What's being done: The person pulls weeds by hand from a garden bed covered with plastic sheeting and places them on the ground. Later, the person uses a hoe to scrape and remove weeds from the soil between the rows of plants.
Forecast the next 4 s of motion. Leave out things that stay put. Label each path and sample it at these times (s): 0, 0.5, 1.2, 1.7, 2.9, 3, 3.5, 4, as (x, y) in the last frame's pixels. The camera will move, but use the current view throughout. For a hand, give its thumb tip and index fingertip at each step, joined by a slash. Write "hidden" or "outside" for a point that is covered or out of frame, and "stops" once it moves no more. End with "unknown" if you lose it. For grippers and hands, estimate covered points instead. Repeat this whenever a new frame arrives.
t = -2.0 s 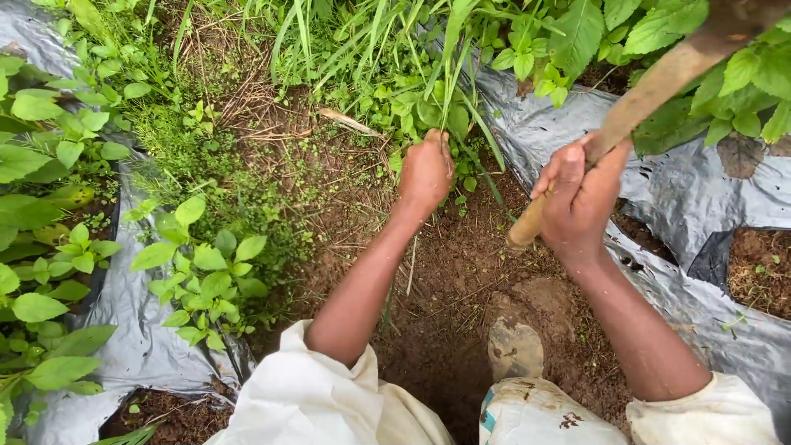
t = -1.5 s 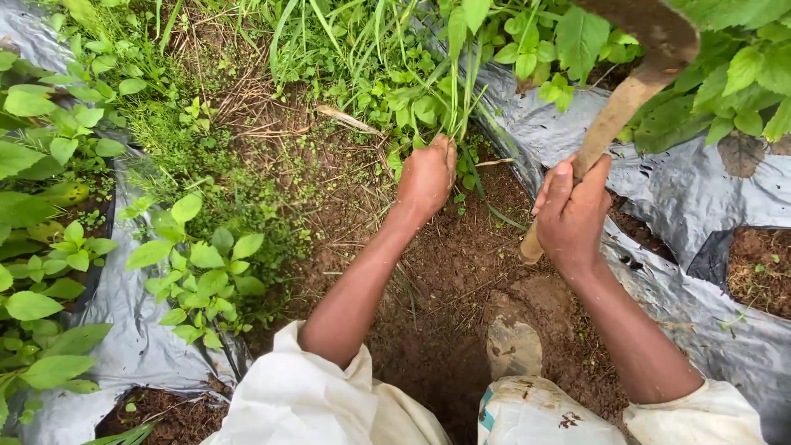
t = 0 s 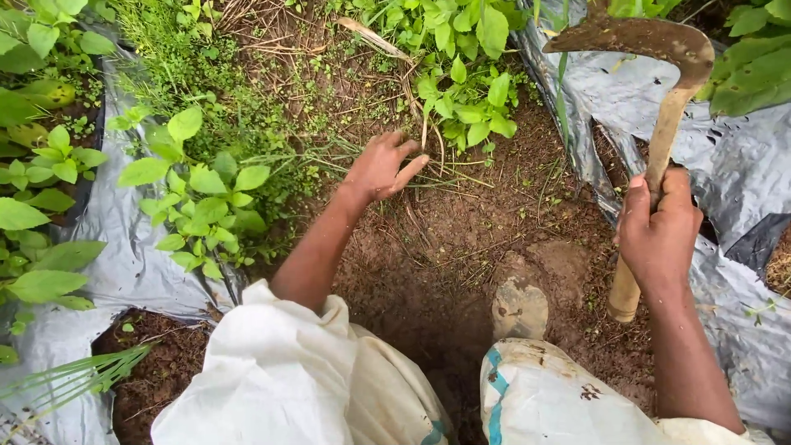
sickle with wooden handle: (660, 148) (652, 156) (575, 135) (598, 112) (546, 133) (553, 127) (569, 130) (582, 133)
small leafy weed clump: (470, 114) (470, 114) (441, 87) (426, 101) (419, 114) (420, 114) (425, 122) (427, 121)
left hand: (430, 162)/(421, 145) (543, 150)/(542, 104) (492, 99)/(466, 87) (485, 104)/(465, 103) (457, 109)/(451, 124) (479, 108)/(471, 132) (484, 122)/(474, 122) (474, 134)/(468, 141)
right hand: (638, 179)/(644, 193) (633, 182)/(635, 185) (568, 174)/(568, 158) (567, 160)/(573, 142) (543, 161)/(543, 142) (542, 156)/(548, 136) (552, 161)/(562, 138) (564, 167)/(578, 143)

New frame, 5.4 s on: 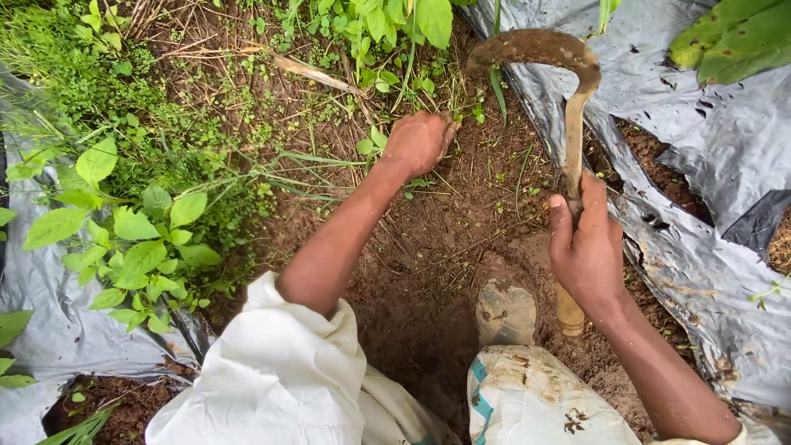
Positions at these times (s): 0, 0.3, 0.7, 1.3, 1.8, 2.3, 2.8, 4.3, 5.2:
sickle with wooden handle: (573, 158) (562, 201) (602, 174) (542, 206) (567, 171) (575, 157) (537, 107) (518, 194) (510, 179)
small leafy weed clump: (383, 143) (382, 144) (375, 144) (373, 147) (326, 159) stops
left hand: (451, 128)/(443, 144) (452, 137)/(442, 150) (446, 132)/(437, 140) (445, 143)/(433, 154) (390, 156)/(383, 141) (445, 94)/(442, 60) (414, 69)/(414, 76) (405, 152)/(408, 142) (394, 167)/(395, 158)
right hand: (555, 204)/(564, 181) (550, 231)/(554, 217) (573, 221)/(580, 203) (541, 231)/(545, 214) (554, 210)/(561, 194) (560, 192)/(568, 176) (524, 147)/(530, 123) (510, 220)/(511, 204) (510, 204)/(506, 189)

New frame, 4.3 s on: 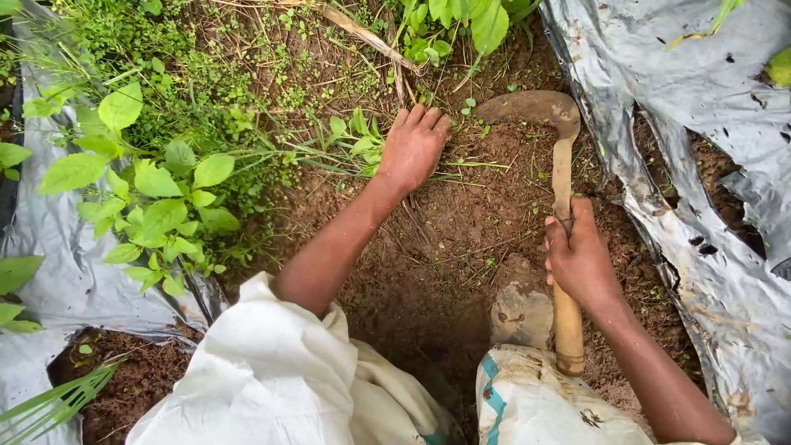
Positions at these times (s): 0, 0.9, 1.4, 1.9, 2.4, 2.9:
sickle with wooden handle: (562, 200) (557, 183) (543, 231) (556, 188) (548, 136) (536, 145)
left hand: (443, 139)/(447, 128) (430, 154)/(432, 144) (436, 174)/(443, 164) (436, 173)/(431, 169) (425, 106)/(431, 71) (405, 103)/(403, 88)
right hand: (550, 226)/(552, 209) (553, 210)/(550, 193) (547, 250)/(538, 235) (554, 211)/(551, 193) (540, 164)/(540, 143) (528, 168)/(528, 152)

